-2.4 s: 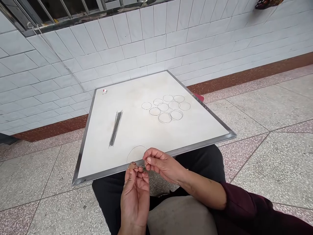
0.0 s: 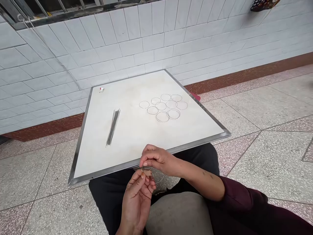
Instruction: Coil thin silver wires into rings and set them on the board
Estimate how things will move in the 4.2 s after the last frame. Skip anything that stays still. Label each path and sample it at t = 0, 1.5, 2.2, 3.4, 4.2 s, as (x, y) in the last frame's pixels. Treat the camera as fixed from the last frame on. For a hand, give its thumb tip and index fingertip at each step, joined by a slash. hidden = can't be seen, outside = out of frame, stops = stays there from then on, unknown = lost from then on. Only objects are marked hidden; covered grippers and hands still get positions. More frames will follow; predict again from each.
thin silver wire ring: (153, 175) (156, 179) (158, 181) (160, 181) (161, 184)
left hand: (146, 174)/(145, 173) (148, 178)/(147, 178) (150, 180)/(150, 180) (150, 180)/(150, 181) (152, 178)/(154, 182)
right hand: (142, 164)/(139, 168) (147, 168)/(143, 176) (146, 173)/(144, 178) (147, 175)/(148, 178) (148, 176)/(148, 180)

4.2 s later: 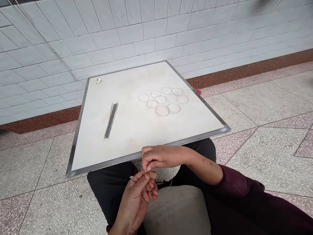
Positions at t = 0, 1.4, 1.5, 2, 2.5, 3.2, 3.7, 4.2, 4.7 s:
thin silver wire ring: (160, 179) (159, 179) (159, 180) (160, 181) (160, 181) (154, 178) (151, 175) (146, 173) (146, 172)
left hand: (151, 173)/(153, 176) (148, 180)/(146, 177) (149, 181)/(146, 177) (147, 181)/(144, 177) (148, 183)/(147, 183) (147, 184)/(148, 189) (142, 184)/(142, 185) (137, 179)/(133, 178) (137, 178)/(133, 175)
right hand: (147, 171)/(146, 174) (150, 166)/(144, 175) (150, 166)/(145, 176) (147, 171)/(145, 177) (149, 177)/(141, 173) (144, 174)/(141, 173) (144, 162)/(141, 166) (164, 208)/(137, 148) (152, 201)/(136, 147)

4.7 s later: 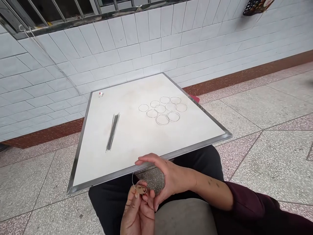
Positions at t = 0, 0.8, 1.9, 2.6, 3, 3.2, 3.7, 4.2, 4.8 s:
thin silver wire ring: (149, 184) (155, 181) (154, 182) (151, 181) (148, 179) (147, 178) (145, 177) (153, 186) (154, 193)
left hand: (140, 191)/(136, 188) (146, 191)/(148, 194) (147, 191)/(150, 193) (145, 190)/(146, 189) (143, 187)/(142, 187) (142, 186)/(143, 184) (137, 188)/(135, 185) (141, 189)/(140, 189) (144, 187)/(145, 188)
right hand: (156, 217)/(138, 159) (163, 212)/(143, 166) (163, 214)/(144, 168) (165, 216)/(144, 163) (160, 209)/(144, 159) (156, 215)/(143, 154) (158, 202)/(147, 154) (177, 230)/(141, 159) (167, 233)/(138, 175)

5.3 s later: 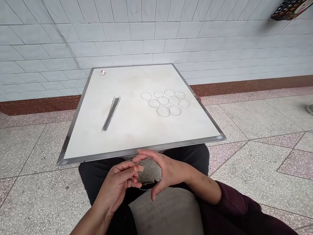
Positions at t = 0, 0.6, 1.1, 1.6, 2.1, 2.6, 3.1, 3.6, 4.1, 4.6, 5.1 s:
thin silver wire ring: (149, 174) (146, 173) (145, 174) (145, 172) (143, 169) (144, 171) (145, 173) (145, 175) (147, 177) (149, 178) (150, 180)
left hand: (140, 168)/(141, 169) (141, 163)/(142, 167) (142, 166)/(143, 175) (142, 161)/(144, 167) (134, 165)/(138, 157) (136, 163)/(134, 154) (138, 164)/(136, 154) (138, 163)/(136, 153) (138, 167)/(137, 156) (140, 168)/(141, 158) (142, 170)/(143, 161)
right hand: (153, 208)/(138, 152) (149, 203)/(136, 151) (142, 167)/(139, 166) (142, 163)/(140, 163) (143, 158)/(140, 158) (142, 162)/(139, 159) (142, 163)/(140, 164) (143, 165)/(141, 165) (145, 161)/(143, 163) (146, 164)/(144, 166) (145, 168)/(144, 169)

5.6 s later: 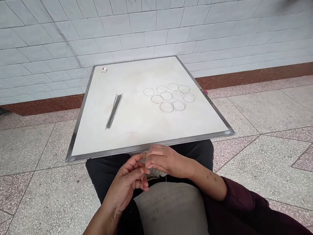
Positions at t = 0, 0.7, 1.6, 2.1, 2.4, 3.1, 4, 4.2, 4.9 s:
thin silver wire ring: (154, 179) (159, 184) (158, 181) (157, 179) (157, 178) (155, 170) (157, 170) (157, 173) (155, 170)
left hand: (146, 167)/(147, 157) (151, 171)/(150, 159) (152, 170)/(152, 163) (153, 170)/(153, 162) (153, 171)/(152, 160) (148, 167)/(152, 170) (147, 167)/(149, 174) (149, 171)/(150, 179) (146, 170)/(148, 172)
right hand: (147, 168)/(148, 169) (150, 174)/(147, 173) (151, 178)/(146, 169) (150, 180)/(146, 171) (152, 180)/(147, 172) (150, 169)/(148, 170) (151, 162)/(148, 163) (151, 164)/(146, 164) (151, 159)/(145, 159)

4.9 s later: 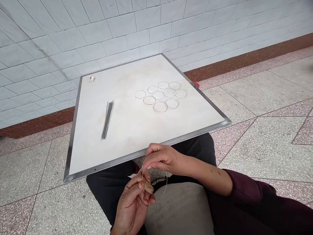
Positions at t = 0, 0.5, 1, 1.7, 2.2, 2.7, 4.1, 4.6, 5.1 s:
thin silver wire ring: (155, 181) (149, 176) (139, 170) (133, 166) (134, 166) (133, 166) (137, 163) (137, 163) (133, 167)
left hand: (145, 182)/(148, 184) (140, 181)/(140, 175) (130, 178)/(128, 176) (127, 174)/(124, 172) (127, 175)/(124, 172) (128, 175)/(124, 173) (130, 171)/(132, 168) (119, 170)/(129, 161) (116, 163)/(122, 147)
right hand: (148, 169)/(143, 170) (145, 166)/(141, 163) (149, 165)/(141, 154) (145, 177)/(139, 153) (143, 178)/(137, 162) (142, 178)/(138, 165) (144, 156)/(141, 151) (144, 156)/(141, 152) (140, 167)/(138, 159)

